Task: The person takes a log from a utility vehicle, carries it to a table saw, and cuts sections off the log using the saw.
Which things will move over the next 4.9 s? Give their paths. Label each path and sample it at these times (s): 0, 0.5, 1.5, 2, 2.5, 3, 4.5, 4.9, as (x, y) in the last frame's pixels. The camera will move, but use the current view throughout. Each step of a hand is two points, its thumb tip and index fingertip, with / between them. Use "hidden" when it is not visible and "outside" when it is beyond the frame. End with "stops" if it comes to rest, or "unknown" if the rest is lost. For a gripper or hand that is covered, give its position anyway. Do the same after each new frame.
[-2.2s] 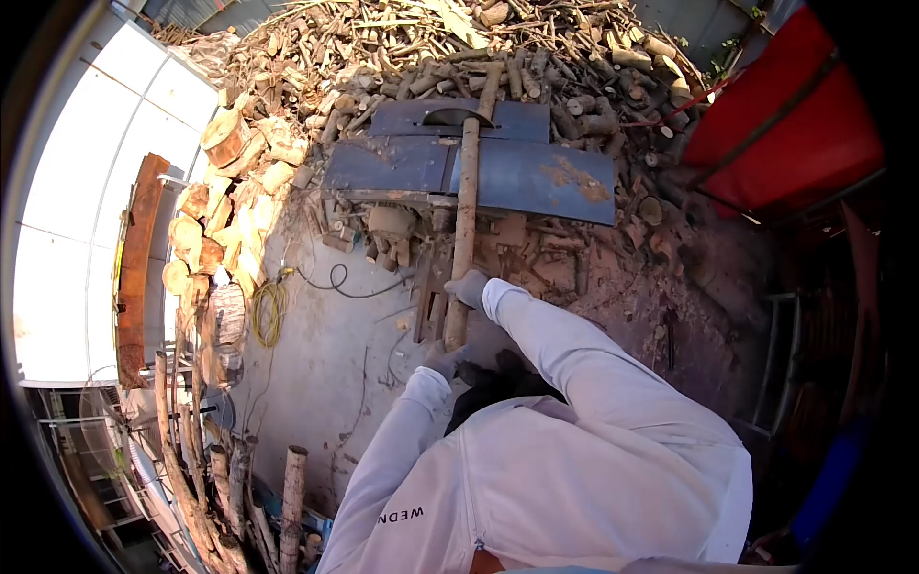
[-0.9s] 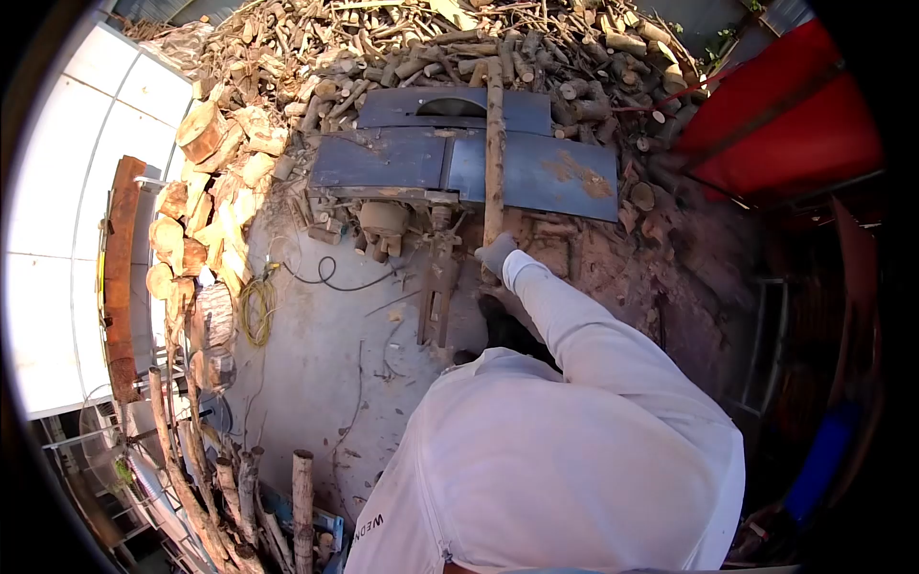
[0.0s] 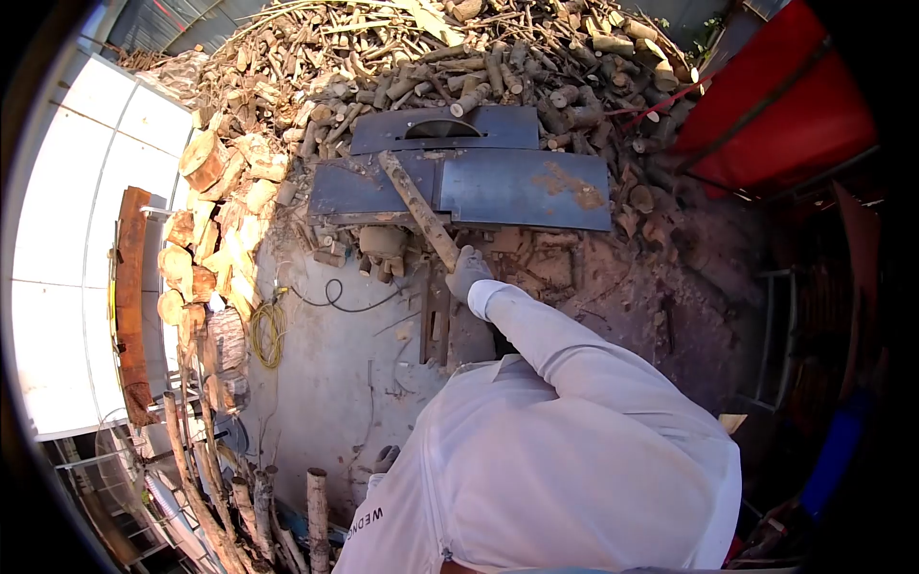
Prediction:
thin pale log: (421, 211) (508, 152) (471, 140) (419, 195) (427, 75) hidden hidden hidden
long thick log with rough brown bark: (317, 528) (317, 528) (317, 528) (317, 528) (317, 528) (317, 528) (317, 528) (345, 555)
left hand: (393, 443)/(386, 438) (415, 451)/(411, 448) (421, 454)/(415, 450) (411, 454)/(405, 451) (453, 475)/(450, 475) (481, 511)/(475, 509) outside outside
right hand: (450, 278)/(467, 256) (504, 212)/(524, 194) (463, 205)/(487, 193) (435, 226)/(442, 223) (440, 140)/(430, 134) (428, 489)/(395, 472) (328, 557)/(322, 544) (320, 560)/(303, 545)

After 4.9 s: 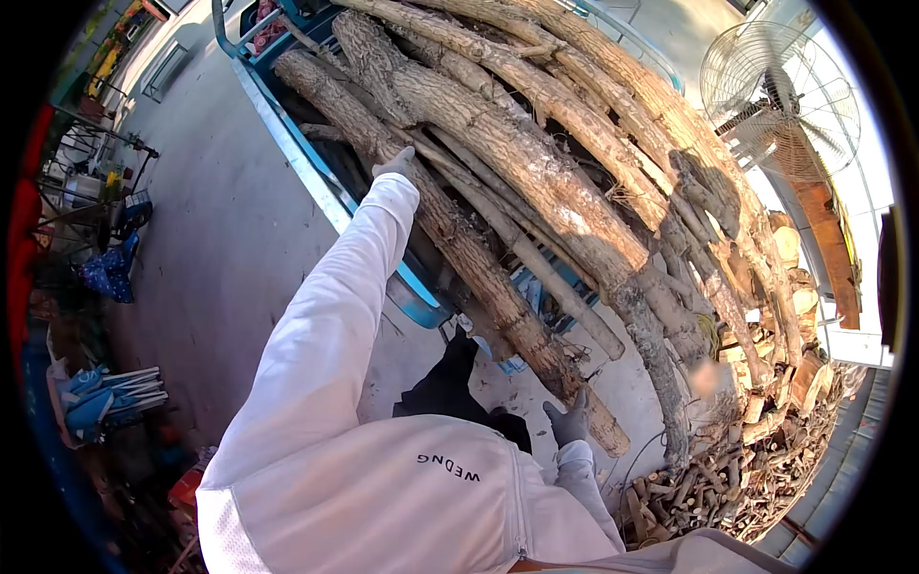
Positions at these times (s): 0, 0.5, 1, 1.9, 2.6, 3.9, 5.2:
long thick log with rough brown bark: (452, 237) (421, 223) (438, 222) (525, 410) (576, 512) outside (570, 571)
left hand: (414, 148)/(383, 164) (399, 150)/(369, 175) (419, 157)/(421, 165) outside/(562, 565) outside outside outside
right hand: (547, 405)/(583, 387) (522, 363)/(563, 332) (556, 398)/(594, 373) (558, 554)/(589, 562) outside outside outside

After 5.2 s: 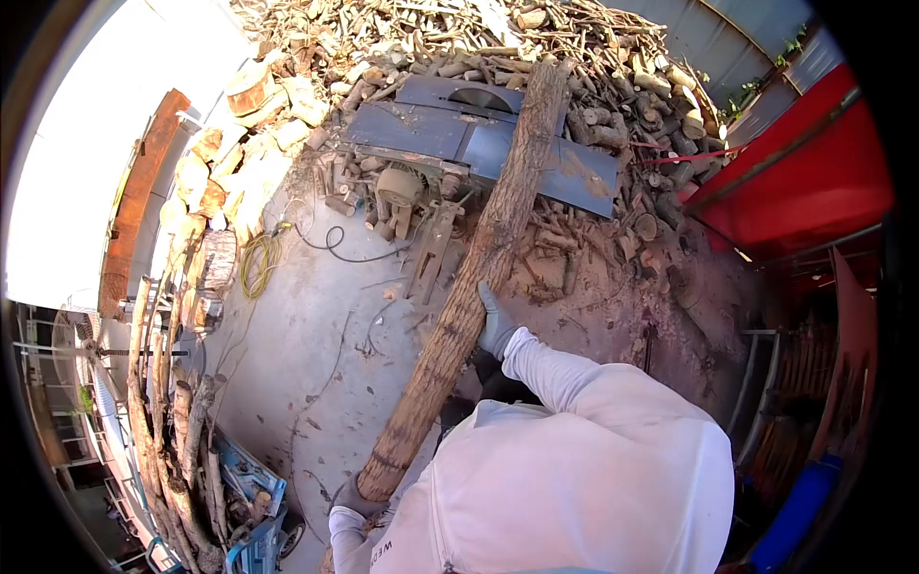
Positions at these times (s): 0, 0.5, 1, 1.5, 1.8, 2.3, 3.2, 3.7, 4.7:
long thick log with rough brown bark: (477, 287) (472, 270) (456, 266) (449, 264) (442, 260) (440, 263) (429, 264) (427, 262) (476, 281)
left hand: (390, 505)/(363, 474) (380, 486)/(357, 460) (372, 481)/(353, 455) (364, 478)/(351, 451) unknown
right hand: (481, 287)/(465, 285) (467, 283)/(454, 284) (451, 276)/(437, 280) (439, 274)/(430, 274) (436, 271)/(426, 274) (431, 271)/(424, 273) (422, 268)/(415, 272) (418, 266)/(413, 268) (460, 284)/(461, 296)

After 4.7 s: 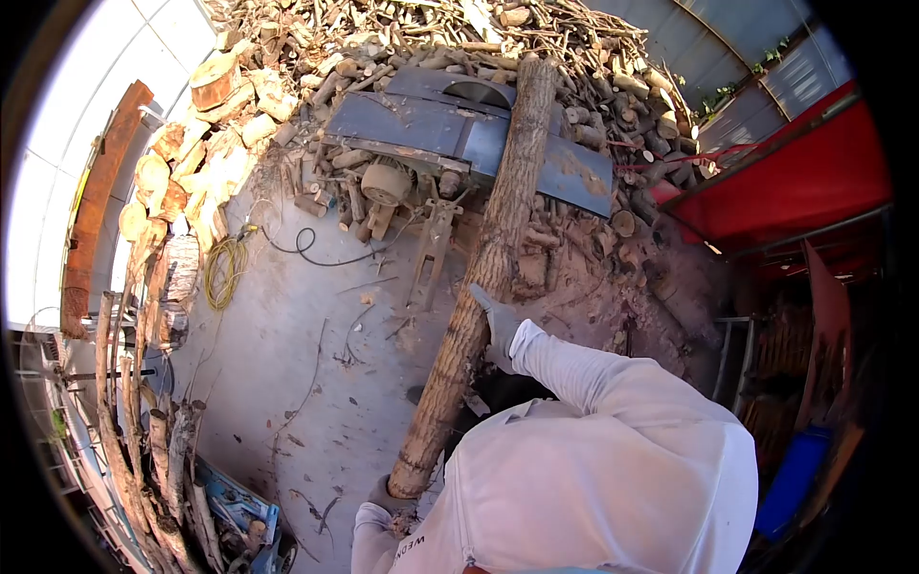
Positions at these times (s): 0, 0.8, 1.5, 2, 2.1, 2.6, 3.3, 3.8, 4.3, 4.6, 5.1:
long thick log with rough brown bark: (485, 284) (478, 282) (479, 278) (487, 285) (486, 283) (479, 282) (476, 280) (475, 280) (474, 283) (472, 283) (460, 296)
left hand: (419, 499)/(400, 477) (428, 496)/(416, 473) (435, 491)/(412, 475) (440, 493)/(415, 475) (438, 497)/(413, 478) (442, 492)/(430, 478) (447, 502)/(426, 483) (445, 507)/(421, 490) (455, 510)/(433, 487) (455, 514)/(430, 490) (450, 522)/(422, 496)
right hand: (476, 289)/(471, 300) (464, 296)/(468, 298) (481, 288)/(469, 289) (484, 294)/(469, 296) (482, 295)/(469, 297) (468, 293)/(466, 293) (458, 292)/(466, 300) (474, 292)/(473, 294) (465, 296)/(464, 301) (458, 295)/(465, 301) (443, 295)/(459, 300)

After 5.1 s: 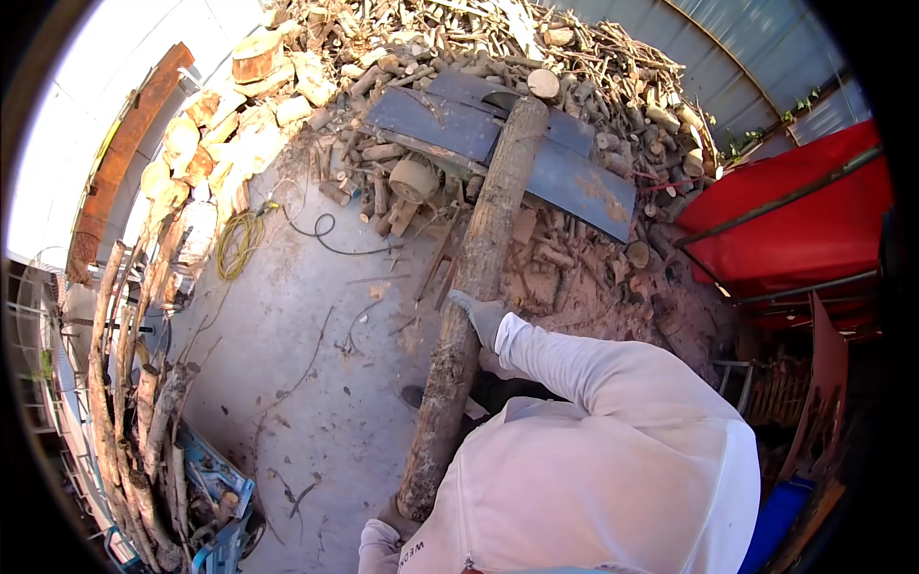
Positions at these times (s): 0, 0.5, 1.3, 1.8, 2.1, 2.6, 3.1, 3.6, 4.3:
long thick log with rough brown bark: (471, 298) (489, 291) (499, 273) (493, 259) (487, 255) (484, 252) (477, 249) (476, 248) (497, 268)
left hand: (426, 522)/(402, 492) (417, 490)/(396, 463) (441, 470)/(422, 434) (426, 469)/(415, 433) (421, 468)/(413, 432) (419, 464)/(413, 432) (414, 464)/(404, 431) (413, 463)/(405, 426) (418, 476)/(427, 445)
right hand: (456, 293)/(470, 302) (489, 269)/(488, 276) (505, 251)/(506, 253) (494, 242)/(507, 250) (483, 244)/(491, 249) (480, 238)/(491, 250) (474, 237)/(479, 245) (470, 238)/(481, 246) (512, 264)/(513, 261)

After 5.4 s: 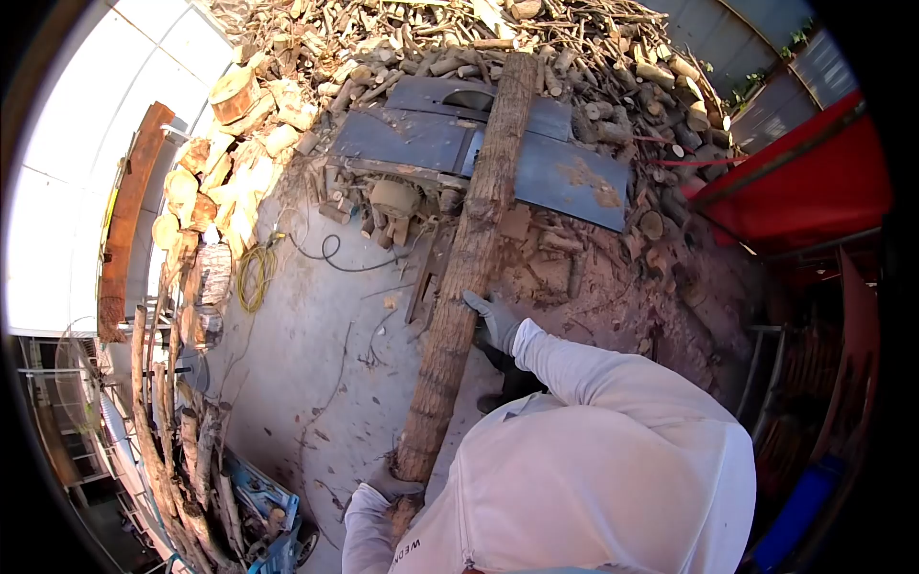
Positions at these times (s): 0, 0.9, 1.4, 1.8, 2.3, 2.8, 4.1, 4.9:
long thick log with rough brown bark: (465, 278) (452, 277) (444, 278) (445, 279) (486, 309) (487, 265) (471, 244) (462, 241)
left hand: (423, 487)/(404, 452) (411, 479)/(384, 442) (389, 472)/(386, 442) (387, 470)/(395, 447) (421, 483)/(419, 454) (438, 425)/(435, 404) (416, 409)/(418, 388) (414, 423)/(398, 398)
right hand: (467, 293)/(461, 291) (437, 289)/(443, 302) (430, 295)/(427, 297) (422, 292)/(433, 293) (473, 317)/(472, 313) (492, 230)/(494, 231) (460, 259)/(457, 261) (441, 257)/(449, 266)

